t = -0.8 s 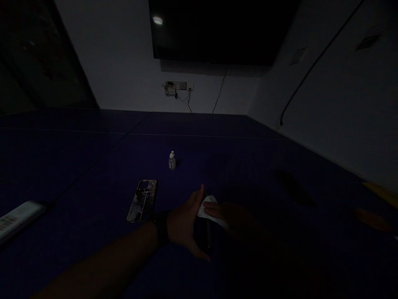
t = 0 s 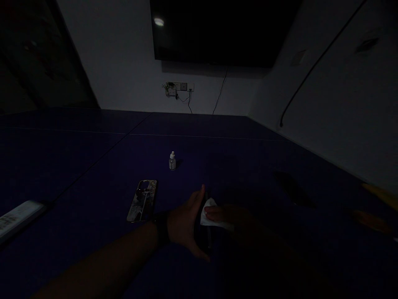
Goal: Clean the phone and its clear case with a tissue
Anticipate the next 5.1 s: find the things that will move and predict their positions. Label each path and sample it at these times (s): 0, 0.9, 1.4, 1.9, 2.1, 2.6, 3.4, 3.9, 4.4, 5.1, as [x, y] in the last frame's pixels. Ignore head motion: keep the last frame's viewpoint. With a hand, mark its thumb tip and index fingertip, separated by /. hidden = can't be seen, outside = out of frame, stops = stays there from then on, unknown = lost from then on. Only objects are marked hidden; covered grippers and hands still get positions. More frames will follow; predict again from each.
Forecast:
white tissue: [211, 213] [210, 212] [210, 212] [211, 210] [211, 220] [211, 222] [210, 215] [211, 218] [211, 214] [211, 220]
right hand: [226, 230]/[211, 216] [223, 227]/[206, 215] [224, 227]/[207, 215] [225, 227]/[208, 214] [225, 233]/[208, 221] [225, 239]/[210, 229] [224, 231]/[207, 218] [225, 234]/[206, 220] [223, 233]/[208, 219] [227, 243]/[208, 229]

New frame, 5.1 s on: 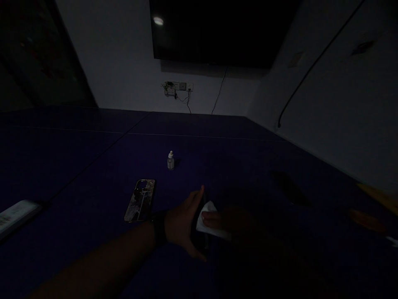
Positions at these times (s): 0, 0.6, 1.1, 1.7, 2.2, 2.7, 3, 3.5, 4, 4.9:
dark smartphone: [200, 233] [198, 230] [200, 228] [211, 222] [210, 220] [208, 225] stops
white tissue: [208, 219] [208, 223] [207, 206] [211, 200] [219, 200] [217, 202] [217, 202] [216, 195] [215, 196] [217, 201]
left hand: [198, 272]/[201, 187] [200, 274]/[200, 187] [198, 276]/[200, 187] [214, 244]/[218, 199] [218, 254]/[218, 208] [211, 254]/[218, 211] [212, 254]/[219, 216] [211, 253]/[219, 212] stops
right hand: [225, 242]/[206, 229] [221, 235]/[203, 223] [215, 217]/[201, 205] [210, 239]/[210, 200] [212, 234]/[216, 192] [214, 238]/[215, 203] [214, 234]/[214, 204] [212, 237]/[213, 194] [212, 236]/[212, 198] [213, 239]/[215, 204]

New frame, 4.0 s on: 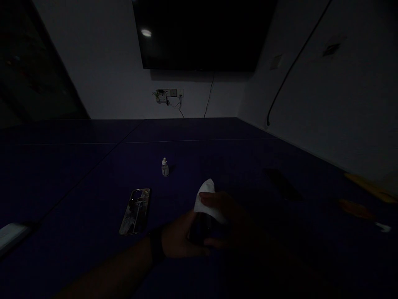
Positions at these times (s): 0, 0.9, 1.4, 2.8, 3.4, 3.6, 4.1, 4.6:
white tissue: [207, 200] [209, 205] [208, 203] [208, 202] [210, 202] [211, 215] [215, 223] [217, 213]
right hand: [206, 241]/[204, 202] [208, 244]/[207, 208] [207, 242]/[204, 206] [207, 245]/[206, 203] [207, 245]/[207, 199] [219, 248]/[209, 217] [231, 241]/[209, 221] [228, 226]/[208, 212]

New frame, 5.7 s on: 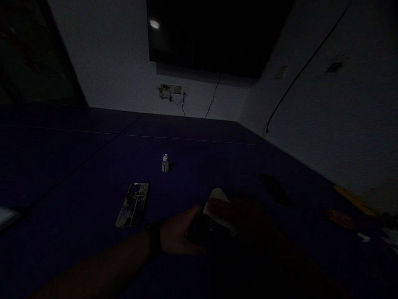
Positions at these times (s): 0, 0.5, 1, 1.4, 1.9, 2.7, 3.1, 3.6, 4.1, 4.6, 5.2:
dark smartphone: [203, 228] [203, 227] [203, 229] [201, 227] [199, 221] [199, 226] [197, 225] [196, 232] [196, 235] [196, 233] [195, 232]
white tissue: [217, 207] [216, 203] [216, 209] [212, 206] [210, 196] [206, 204] [207, 203] [206, 201] [205, 229] [206, 204] [204, 252]
left hand: [205, 258]/[212, 211] [206, 260]/[212, 212] [206, 260]/[212, 213] [206, 260]/[212, 212] [207, 274]/[199, 191] [200, 275]/[195, 191] [198, 279]/[194, 191] [196, 280]/[194, 192] [197, 282]/[197, 192] [195, 281]/[196, 192] [192, 283]/[200, 194]
right hand: [222, 220]/[206, 208] [225, 216]/[208, 201] [223, 222]/[208, 209] [218, 221]/[203, 203] [205, 204]/[200, 188] [201, 199]/[194, 197] [202, 200]/[195, 193] [211, 216]/[194, 201] [211, 252]/[196, 234] [207, 217]/[195, 204] [208, 277]/[201, 256]

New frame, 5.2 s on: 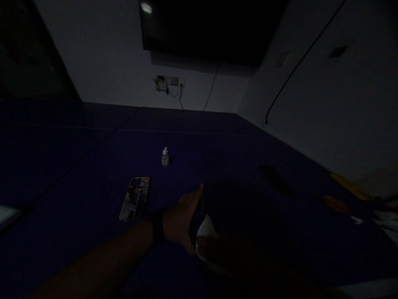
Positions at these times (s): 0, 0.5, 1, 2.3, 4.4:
white tissue: [208, 240] [207, 197] [207, 220] [207, 238] [200, 210]
left hand: [197, 268]/[201, 186] [199, 267]/[198, 185] [198, 271]/[201, 186] [196, 270]/[200, 186] [194, 265]/[194, 184]
right hand: [212, 263]/[204, 244] [208, 209]/[195, 197] [217, 238]/[200, 225] [216, 246]/[199, 238] [202, 240]/[194, 210]

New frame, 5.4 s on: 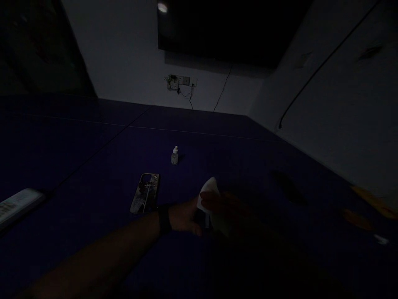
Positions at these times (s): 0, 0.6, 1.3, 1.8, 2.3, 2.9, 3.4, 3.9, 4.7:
dark smartphone: hidden [206, 210] [206, 210] [205, 211] [206, 212] [207, 211] [210, 211] [204, 214] [215, 219]
white tissue: [210, 199] [218, 201] [218, 197] [219, 202] [220, 202] [220, 199] [218, 189] [220, 207] [229, 199]
right hand: [211, 225]/[199, 205] [213, 215]/[206, 199] [213, 219]/[209, 193] [216, 219]/[209, 201] [216, 220]/[209, 202] [217, 221]/[212, 200] [212, 227]/[215, 186] [222, 226]/[210, 213] [222, 184]/[219, 196]

